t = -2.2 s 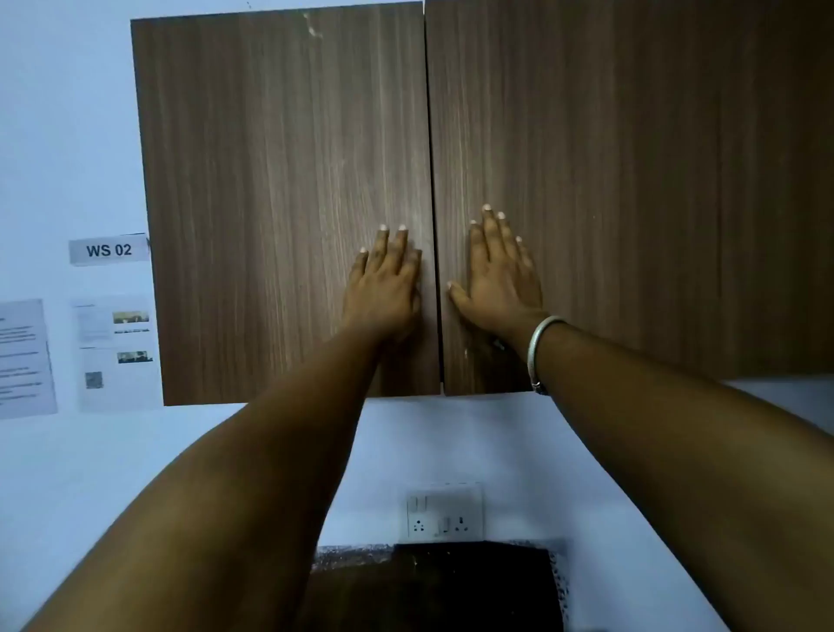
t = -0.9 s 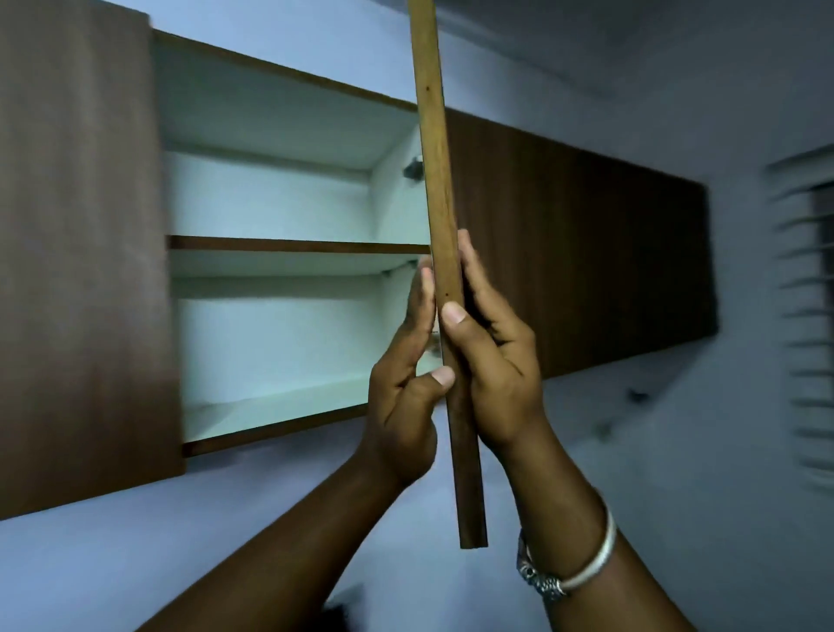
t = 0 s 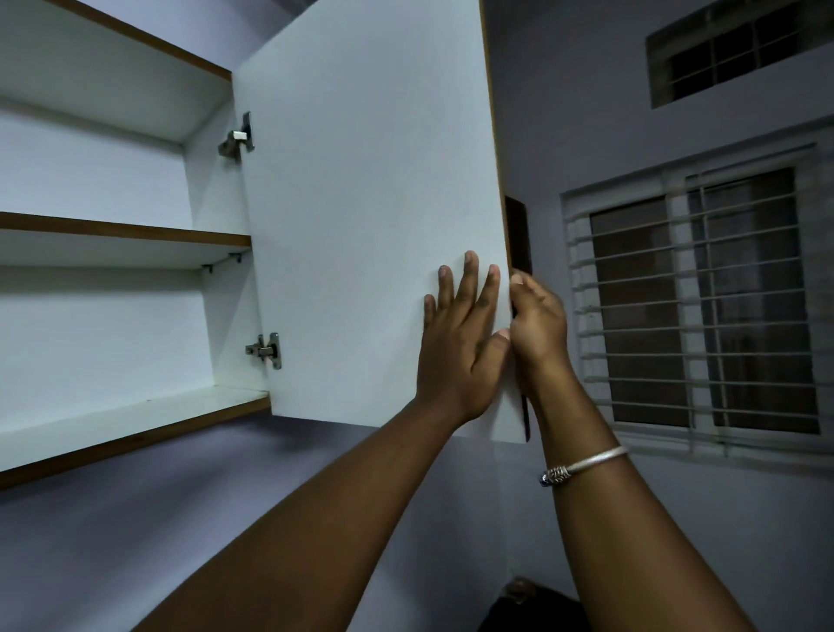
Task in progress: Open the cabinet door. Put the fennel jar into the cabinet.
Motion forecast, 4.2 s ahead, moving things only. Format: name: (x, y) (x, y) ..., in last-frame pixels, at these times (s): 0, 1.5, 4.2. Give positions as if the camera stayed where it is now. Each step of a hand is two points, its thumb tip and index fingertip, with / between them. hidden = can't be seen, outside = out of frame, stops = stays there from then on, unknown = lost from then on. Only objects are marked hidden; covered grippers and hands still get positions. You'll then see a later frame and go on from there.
left hand: (501, 326)/(492, 266) outside unknown
right hand: (513, 284)/(492, 274) outside unknown

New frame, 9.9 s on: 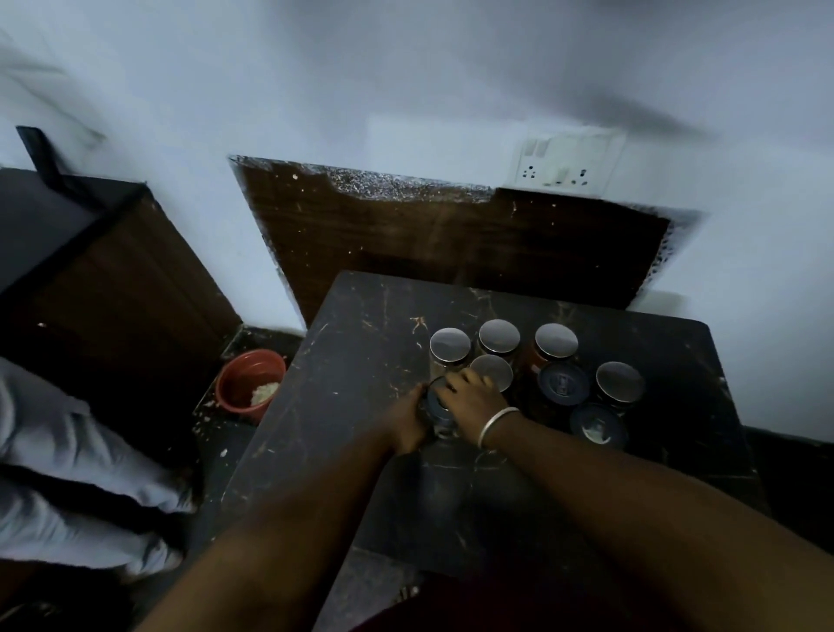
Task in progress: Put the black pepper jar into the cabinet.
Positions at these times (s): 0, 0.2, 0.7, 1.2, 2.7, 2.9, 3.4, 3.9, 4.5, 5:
grey-lidded black pepper jar: (443, 409) (448, 421) (479, 343) (572, 304) (561, 318) (558, 308) outside outside outside outside
left hand: (441, 424)/(434, 387) (451, 434)/(441, 392) (467, 318)/(482, 312) (514, 239)/(602, 242) (528, 191)/(577, 189) (521, 190)/(573, 187) outside outside outside outside
right hand: (451, 417)/(438, 385) (452, 422)/(443, 406) (486, 326)/(487, 306) (700, 228)/(605, 195) (715, 199)/(616, 171) (696, 192)/(606, 167) outside outside outside outside

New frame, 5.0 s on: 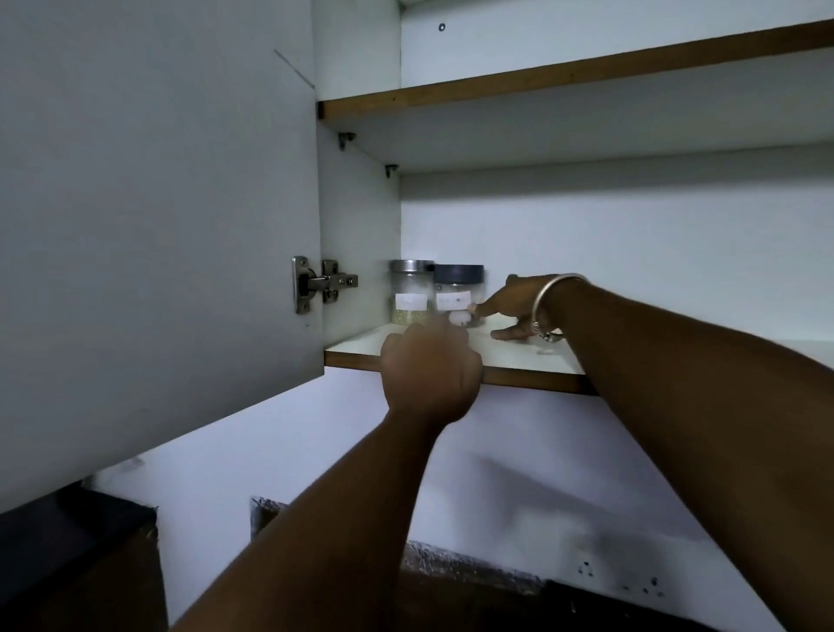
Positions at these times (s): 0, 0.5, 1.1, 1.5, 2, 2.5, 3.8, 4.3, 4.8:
steel-lidded black pepper jar: hidden outside outside outside hidden hidden hidden hidden (713, 390)
left hand: (459, 350)/(453, 359) (514, 490)/(531, 472) outside outside unknown
right hand: (469, 321)/(489, 308) (553, 507)/(546, 495) outside outside outside unknown

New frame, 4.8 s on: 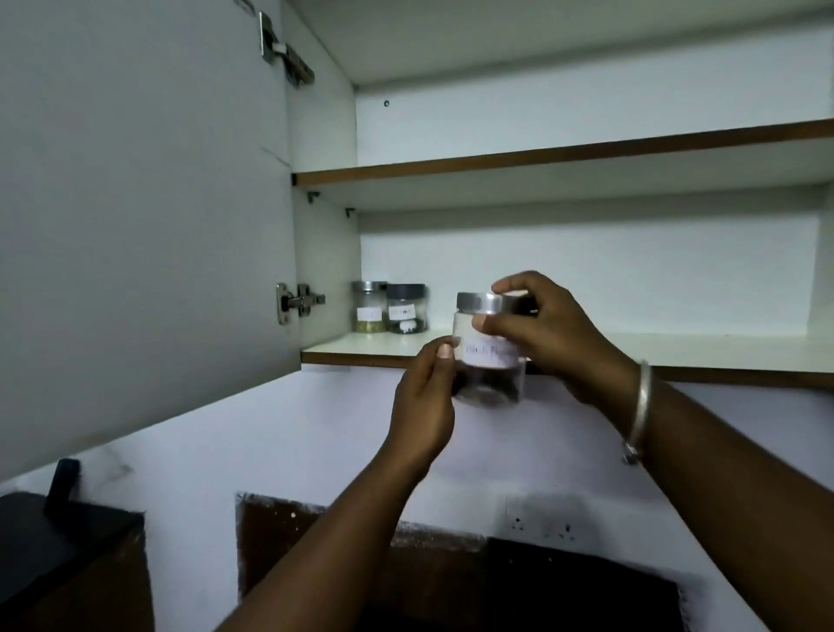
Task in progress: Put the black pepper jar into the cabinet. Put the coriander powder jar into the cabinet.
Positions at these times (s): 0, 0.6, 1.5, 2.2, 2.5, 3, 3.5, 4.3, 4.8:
steel-lidded black pepper jar: (489, 348) (449, 309) stops
left hand: (447, 345)/(469, 345) (428, 336)/(429, 336) (429, 336)/(428, 337) (521, 414)/(540, 416) outside outside outside outside outside
right hand: (473, 320)/(491, 295) (441, 295)/(453, 283) (428, 287)/(472, 259) (509, 380)/(492, 406) outside outside outside outside outside

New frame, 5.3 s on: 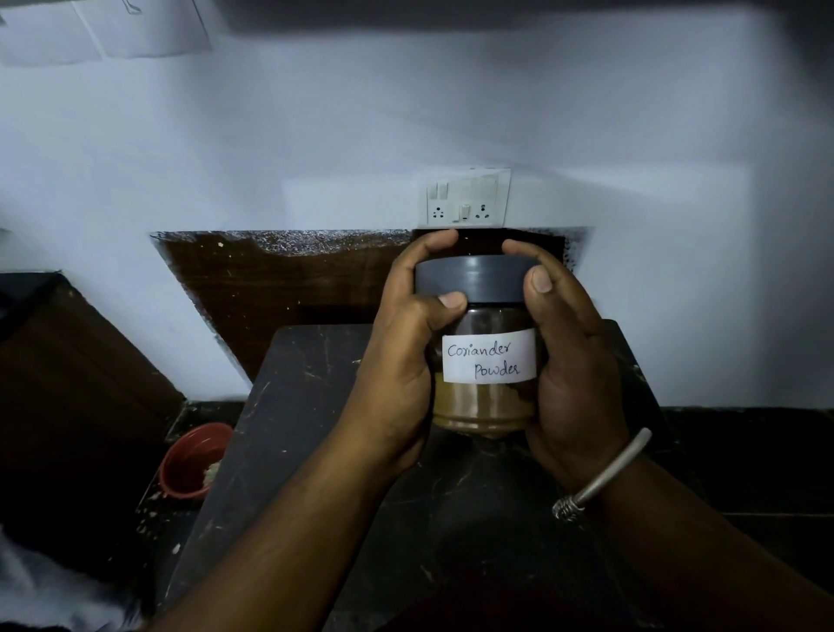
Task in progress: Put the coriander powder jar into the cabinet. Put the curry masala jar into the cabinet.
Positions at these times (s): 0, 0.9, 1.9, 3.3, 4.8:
grey-lidded coriander powder jar: (481, 345) outside outside outside hidden
grey-lidded curry masala jar: (495, 394) (495, 394) (495, 394) (495, 394) (479, 397)
left hand: (456, 306)/(463, 240) (438, 59)/outside outside outside (461, 359)/(475, 353)
right hand: (538, 272)/(508, 246) (469, 79)/outside outside (400, 1)/outside (461, 369)/(460, 364)

